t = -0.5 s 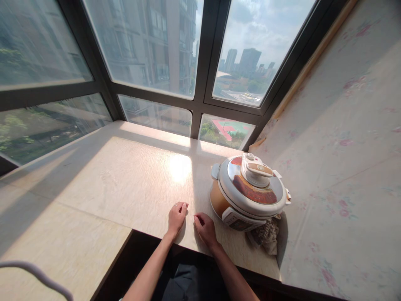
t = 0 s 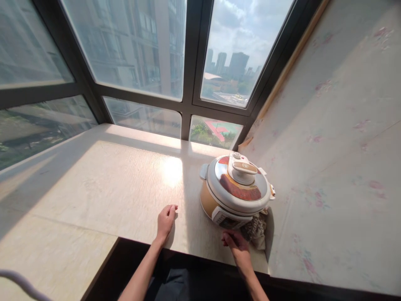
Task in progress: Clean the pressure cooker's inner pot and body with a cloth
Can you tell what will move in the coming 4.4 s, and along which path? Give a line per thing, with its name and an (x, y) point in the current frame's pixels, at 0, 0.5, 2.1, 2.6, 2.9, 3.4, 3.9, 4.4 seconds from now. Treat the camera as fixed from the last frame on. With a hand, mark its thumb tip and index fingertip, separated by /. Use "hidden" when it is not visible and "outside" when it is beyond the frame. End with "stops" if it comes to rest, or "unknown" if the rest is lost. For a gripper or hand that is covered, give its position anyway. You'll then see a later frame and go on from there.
gold and white pressure cooker body: (232, 207) (232, 207) (138, 207) (82, 213) (73, 208) (69, 208) stops
white and brown cooker lid: (239, 180) (239, 180) (122, 180) (56, 183) (48, 181) stops
beige patterned cloth: (256, 230) (256, 230) (256, 230) (256, 230) (256, 230) (256, 230) (256, 230) (239, 217)
left hand: (174, 206)/(178, 208) (198, 181)/(200, 177) (81, 190)/(87, 199) outside/(11, 211) unknown
right hand: (225, 234)/(223, 234) (274, 203)/(270, 199) (165, 177)/(165, 175) (108, 175)/(113, 173) (103, 173)/(109, 171) (168, 199)/(172, 198) (247, 213)/(248, 209) (239, 222)/(246, 215)

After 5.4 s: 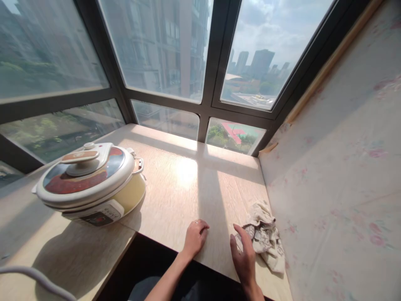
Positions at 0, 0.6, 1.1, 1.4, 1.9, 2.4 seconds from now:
left hand: (204, 229)/(210, 230) (202, 231)/(209, 231) (202, 231)/(209, 232) (203, 231)/(208, 232) (203, 231)/(208, 232) (185, 236)/(193, 236)
right hand: (232, 236)/(233, 228) (213, 228)/(210, 229) (212, 229)/(209, 230) (212, 231)/(209, 232) stops

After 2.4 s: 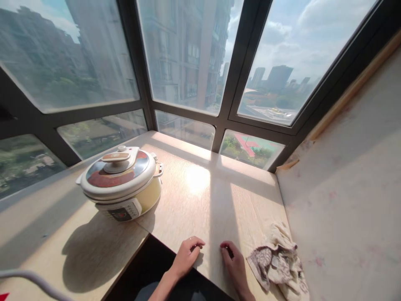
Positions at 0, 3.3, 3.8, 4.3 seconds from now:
gold and white pressure cooker body: (124, 195) (132, 194) (142, 199) (183, 196)
white and brown cooker lid: (118, 170) (127, 169) (139, 171) (185, 169)
right hand: (224, 246)/(221, 247) (159, 165)/(163, 168) unknown

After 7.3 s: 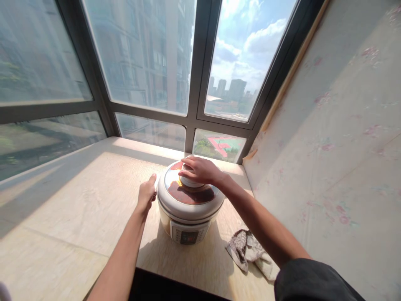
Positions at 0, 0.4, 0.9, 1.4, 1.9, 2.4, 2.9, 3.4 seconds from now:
gold and white pressure cooker body: (190, 217) (190, 217) (188, 217) (187, 217) (189, 217) (190, 213) (189, 211) (189, 207)
white and brown cooker lid: (192, 186) (191, 185) (190, 186) (190, 186) (190, 185) (208, 153) (227, 148) (224, 166)
left hand: (157, 174)/(153, 187) (156, 175)/(154, 186) (157, 174)/(154, 185) (157, 174)/(156, 185) (155, 174)/(153, 187) (155, 174)/(152, 188) (157, 173)/(156, 185) (157, 177)/(157, 178)
right hand: (179, 173)/(182, 168) (178, 171)/(185, 169) (179, 167)/(187, 168) (179, 166)/(190, 165) (181, 169)/(191, 167) (203, 134)/(211, 144) (228, 134)/(233, 139) (224, 154)/(228, 158)

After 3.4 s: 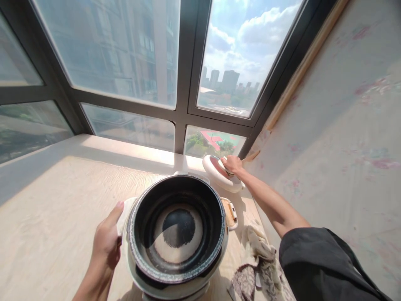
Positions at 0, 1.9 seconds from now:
white and brown cooker lid: (222, 172) (222, 181)
right hand: (223, 158)/(227, 162) (218, 167)/(218, 167)

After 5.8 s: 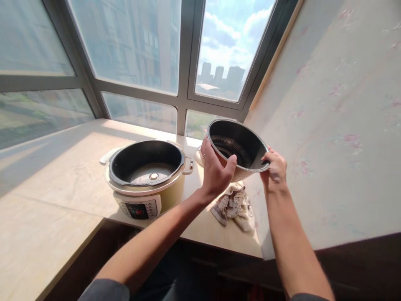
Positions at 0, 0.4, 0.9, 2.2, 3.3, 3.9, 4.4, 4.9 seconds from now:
black-lined inner pot: (236, 150) (225, 163) (216, 169) (211, 172) (210, 177) stops
beige patterned cloth: (234, 207) (234, 207) (234, 207) (234, 207) (234, 251) (211, 264) (203, 235) (232, 206)
left hand: (233, 157)/(212, 135) (223, 175)/(207, 158) (215, 183)/(201, 169) (207, 184)/(195, 174) (233, 257)/(217, 204) (226, 287)/(199, 204) (217, 248)/(189, 188) (233, 241)/(203, 177)
right hand: (261, 153)/(264, 150) (247, 168)/(249, 162) (237, 174)/(237, 168) unknown

